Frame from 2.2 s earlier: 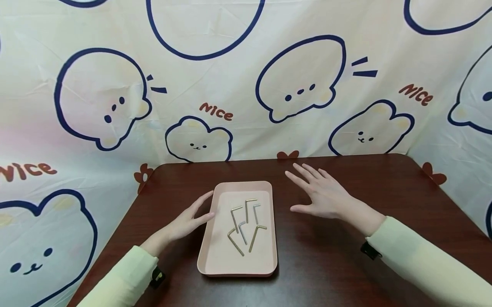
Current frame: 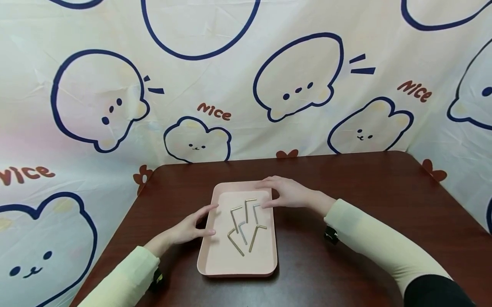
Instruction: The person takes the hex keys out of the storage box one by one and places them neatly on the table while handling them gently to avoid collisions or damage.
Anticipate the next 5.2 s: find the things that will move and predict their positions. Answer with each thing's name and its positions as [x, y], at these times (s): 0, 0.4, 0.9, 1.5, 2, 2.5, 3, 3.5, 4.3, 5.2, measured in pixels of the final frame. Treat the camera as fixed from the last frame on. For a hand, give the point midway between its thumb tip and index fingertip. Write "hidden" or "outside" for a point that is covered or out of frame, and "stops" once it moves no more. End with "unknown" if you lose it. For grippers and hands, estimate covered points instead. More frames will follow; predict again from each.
gold hex key: [254, 238] [254, 238] [254, 238] [253, 238] [253, 239] [252, 239] [249, 237] [248, 231] [251, 219] [271, 195]
right hand: [254, 198] [252, 212] [250, 225] [251, 232] [252, 232] [253, 232] [254, 231] [251, 225] [250, 211] [270, 188]

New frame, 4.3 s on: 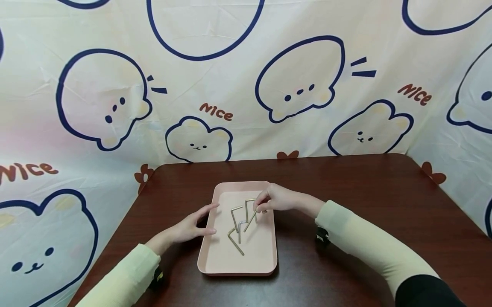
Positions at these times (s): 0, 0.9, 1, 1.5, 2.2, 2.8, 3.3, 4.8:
gold hex key: [251, 218] [271, 195] [275, 193] [282, 195] [285, 201] [287, 206] [286, 206] [288, 210]
right hand: [251, 211] [271, 188] [274, 187] [280, 186] [282, 192] [283, 199] stops

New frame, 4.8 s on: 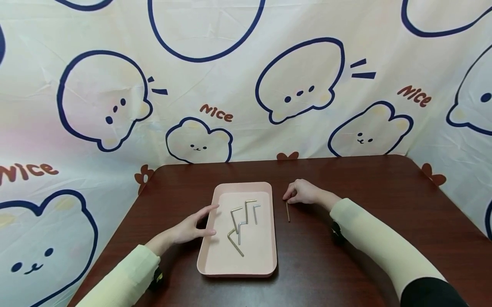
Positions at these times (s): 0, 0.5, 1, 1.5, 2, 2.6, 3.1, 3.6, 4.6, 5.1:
right hand: [280, 201] [280, 194] [280, 189] [277, 184] [267, 185] [257, 190] [245, 205] [236, 219] [237, 226] [238, 226]

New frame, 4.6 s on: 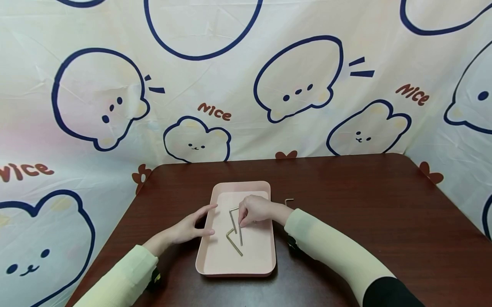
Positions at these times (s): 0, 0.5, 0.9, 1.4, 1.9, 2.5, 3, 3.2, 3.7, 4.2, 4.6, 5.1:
silver hex key: [241, 234] [241, 234] [241, 232] [240, 228] [248, 216] [260, 206] [271, 198] [276, 195] [289, 192] [294, 191] stops
right hand: [235, 226] [236, 225] [237, 223] [235, 217] [241, 207] [255, 195] [266, 190] [271, 187] [283, 185] [289, 183] stops

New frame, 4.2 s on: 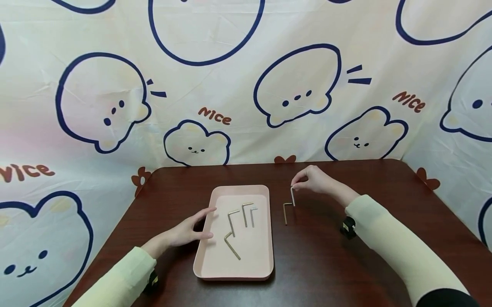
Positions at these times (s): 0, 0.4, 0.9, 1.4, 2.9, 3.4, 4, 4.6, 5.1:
silver hex key: [293, 195] [292, 195] [294, 198] [295, 206] [295, 211] stops
right hand: [288, 188] [288, 188] [289, 191] [290, 198] [290, 204] [290, 204] [290, 199] [283, 190] [272, 190]

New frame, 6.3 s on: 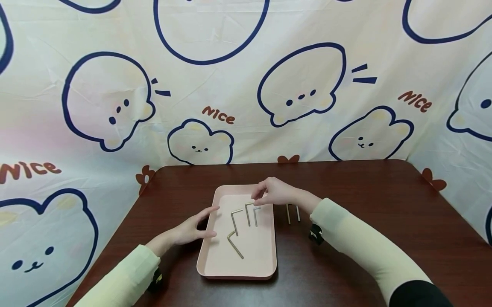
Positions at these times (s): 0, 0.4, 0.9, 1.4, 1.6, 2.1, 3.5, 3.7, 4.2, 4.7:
gold hex key: [234, 246] [234, 246] [234, 246] [234, 246] [234, 245] [235, 249] [239, 240] [241, 235] [251, 223] [259, 215]
right hand: [248, 203] [239, 211] [231, 222] [228, 235] [228, 236] [229, 238] [231, 229] [235, 222] [243, 212] [253, 203]

